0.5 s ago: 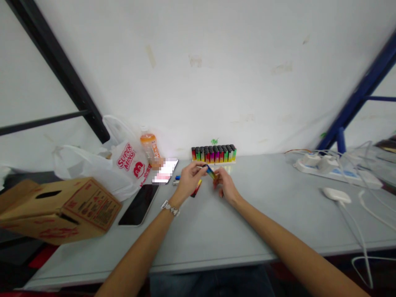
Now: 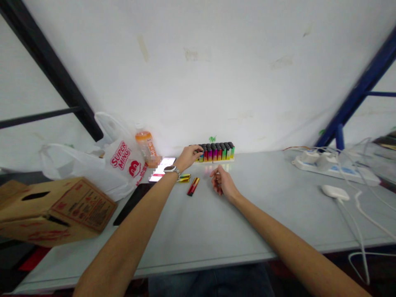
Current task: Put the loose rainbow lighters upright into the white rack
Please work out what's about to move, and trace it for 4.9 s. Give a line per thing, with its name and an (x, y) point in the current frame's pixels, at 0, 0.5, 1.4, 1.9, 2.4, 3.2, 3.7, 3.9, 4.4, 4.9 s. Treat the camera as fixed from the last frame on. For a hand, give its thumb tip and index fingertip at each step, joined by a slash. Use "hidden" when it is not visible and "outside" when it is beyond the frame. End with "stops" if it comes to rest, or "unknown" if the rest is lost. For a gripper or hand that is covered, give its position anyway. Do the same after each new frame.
red rainbow lighter: (194, 186) (194, 186) (206, 175) (211, 177) (214, 177) (205, 178) (191, 161) (190, 155) stops
left hand: (203, 154)/(204, 153) (194, 157)/(202, 151) (192, 173)/(197, 173) (195, 174)/(200, 174) (197, 175)/(201, 175) (207, 177)/(207, 174) (192, 158)/(191, 155) (189, 154)/(190, 151) (189, 152)/(192, 151) (187, 159)/(192, 147)
right hand: (218, 165)/(211, 177) (211, 170)/(210, 181) (204, 173)/(207, 178) (208, 168)/(209, 172) (207, 173)/(211, 183) (207, 171)/(207, 180) (210, 167)/(208, 170) (208, 169)/(204, 173) (207, 169)/(202, 175) (206, 170)/(201, 178)

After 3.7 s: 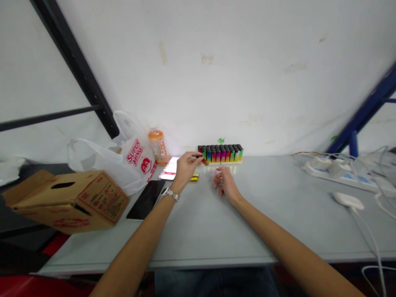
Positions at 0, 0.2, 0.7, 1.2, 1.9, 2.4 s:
yellow rainbow lighter: (192, 180) (192, 180) (192, 180) (192, 180) (216, 178) (221, 178)
blue rainbow lighter: (193, 176) (193, 176) (193, 176) (193, 176) (194, 177) (207, 178)
left hand: (204, 157)/(202, 155) (200, 153)/(201, 151) (199, 152)/(201, 151) (197, 158)/(202, 147) (208, 171)/(214, 168) (200, 166)/(204, 165)
right hand: (221, 167)/(217, 170) (219, 169)/(214, 173) (217, 169)/(212, 175) (217, 170)/(211, 177) (215, 181)/(214, 177) (214, 179)/(217, 181)

